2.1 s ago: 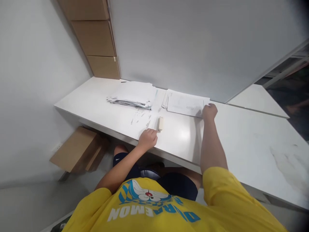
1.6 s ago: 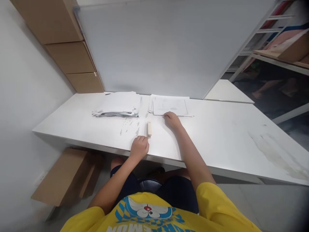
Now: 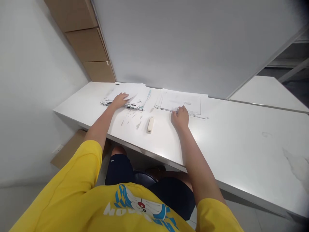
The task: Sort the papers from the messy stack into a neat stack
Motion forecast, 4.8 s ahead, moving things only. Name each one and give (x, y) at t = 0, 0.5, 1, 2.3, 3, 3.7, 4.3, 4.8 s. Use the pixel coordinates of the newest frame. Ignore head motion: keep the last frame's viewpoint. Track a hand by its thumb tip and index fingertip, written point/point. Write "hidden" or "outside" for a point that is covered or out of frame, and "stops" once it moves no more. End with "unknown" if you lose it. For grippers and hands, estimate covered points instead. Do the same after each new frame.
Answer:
paper set with QR code: (127, 94) (127, 93) (108, 102) (84, 132) (180, 141) (181, 147) (154, 147) (163, 147)
white paper sheet: hidden hidden (124, 79) (114, 118) hidden hidden hidden hidden
left hand: (128, 100)/(128, 94) (131, 96)/(128, 95) (99, 114)/(100, 109) (73, 141)/(74, 133) (149, 141)/(150, 138) (151, 148)/(151, 143) (131, 154)/(132, 147) (140, 153)/(142, 146)
right hand: (174, 112)/(177, 107) (176, 111)/(177, 107) (180, 112)/(180, 108) (121, 138)/(119, 135) (188, 155)/(188, 155) (191, 162)/(196, 158) (172, 153)/(174, 150) (181, 155)/(182, 152)

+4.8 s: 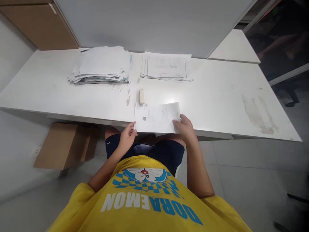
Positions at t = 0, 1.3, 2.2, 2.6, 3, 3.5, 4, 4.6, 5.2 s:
paper set with QR code: (157, 118) (164, 119) (184, 115) (174, 89) (165, 69) stops
left hand: (136, 129)/(135, 123) (138, 110)/(140, 99) (141, 108)/(146, 97) stops
right hand: (173, 120)/(173, 118) (180, 120)/(179, 120) (196, 116)/(195, 116) unknown

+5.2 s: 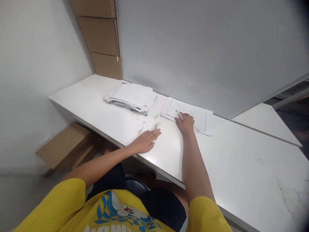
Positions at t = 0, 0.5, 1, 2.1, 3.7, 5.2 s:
white paper sheet: hidden (128, 136) (112, 130) (114, 139) (114, 139) (131, 160)
printed form with heading and columns: hidden hidden hidden (133, 98) (108, 132) (120, 145)
left hand: (154, 143)/(162, 134) (136, 137)/(135, 124) (105, 128)/(110, 127) (140, 108)/(140, 105) (93, 121)/(92, 123) (117, 149)/(117, 145)
right hand: (176, 118)/(179, 114) (181, 127)/(181, 123) (180, 128)/(179, 126) (190, 130)/(187, 129) (197, 134)/(192, 132) (135, 149)/(139, 140)

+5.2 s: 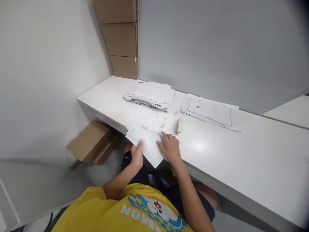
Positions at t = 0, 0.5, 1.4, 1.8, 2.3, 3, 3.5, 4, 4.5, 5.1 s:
white paper sheet: (153, 151) (145, 145) hidden hidden hidden hidden hidden hidden hidden hidden
printed form with heading and columns: (144, 137) (137, 132) (140, 127) (140, 126) (151, 139) (173, 132) (179, 130) (182, 142) (182, 140) (188, 148)
paper sheet with oval stamp: hidden hidden (154, 82) (149, 91) (154, 88) stops
left hand: (142, 140)/(140, 137) (131, 135)/(135, 135) (135, 134)/(136, 133) (136, 134)/(137, 134) (146, 141)/(150, 146) (158, 136)/(155, 127) (168, 124)/(162, 116) (161, 138)/(151, 134) (161, 139)/(157, 137) (162, 144)/(164, 139)
right hand: (158, 141)/(161, 132) (151, 138)/(150, 130) (154, 82)/(150, 80) (157, 98)/(157, 100) (169, 139)/(168, 133) (201, 149)/(196, 145) (204, 142)/(198, 137) (202, 152)/(196, 147) (200, 156)/(195, 153) (210, 157)/(207, 149)

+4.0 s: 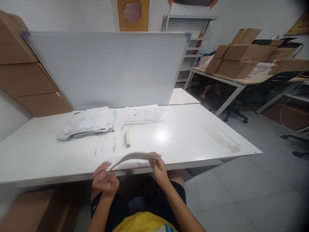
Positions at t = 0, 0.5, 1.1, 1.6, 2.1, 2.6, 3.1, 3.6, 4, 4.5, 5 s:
printed form with heading and columns: (134, 159) (134, 156) (142, 159) (147, 159) (150, 155) (150, 157) (152, 125) (142, 115) (142, 115) (142, 120) (142, 120)
paper sheet with oval stamp: (89, 120) (89, 120) (89, 120) (89, 120) (89, 120) (89, 120) (89, 120) (89, 120) (89, 120) (89, 120) (98, 125)
left hand: (112, 170)/(102, 172) (116, 169)/(113, 168) (123, 171)/(124, 164) (129, 165)/(131, 157) (133, 159)/(132, 153) (129, 152)/(133, 142) (126, 153)/(131, 141) (127, 155)/(131, 141) (129, 154)/(133, 141) (112, 140)/(112, 131) (94, 134)/(96, 131)
right hand: (150, 158)/(146, 156) (151, 162)/(149, 160) (160, 156)/(156, 149) (163, 153)/(160, 148) (166, 152)/(164, 147) (166, 152)/(164, 145) (168, 127)/(167, 122) (152, 114)/(153, 109) (158, 115)/(159, 112) (167, 127)/(165, 126) (168, 137)/(166, 135)

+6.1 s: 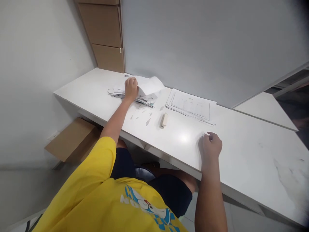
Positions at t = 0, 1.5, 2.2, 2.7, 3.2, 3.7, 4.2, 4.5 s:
paper sheet with oval stamp: (147, 86) (132, 79) (124, 131) (134, 139) (137, 137) (141, 135) (150, 137) (153, 138)
paper sheet with dense table: hidden hidden (140, 91) (143, 96) (145, 143) (141, 137) (151, 139) (152, 138)
left hand: (138, 87)/(139, 84) (127, 94)/(127, 102) (130, 143)/(127, 138) (127, 147)/(126, 149) unknown
right hand: (206, 136)/(206, 133) (211, 138)/(207, 135) (154, 105)/(152, 101) (158, 103)/(155, 102) (166, 144)/(169, 135) (157, 138)/(164, 128) (172, 159)/(166, 158) (168, 154)/(166, 152)

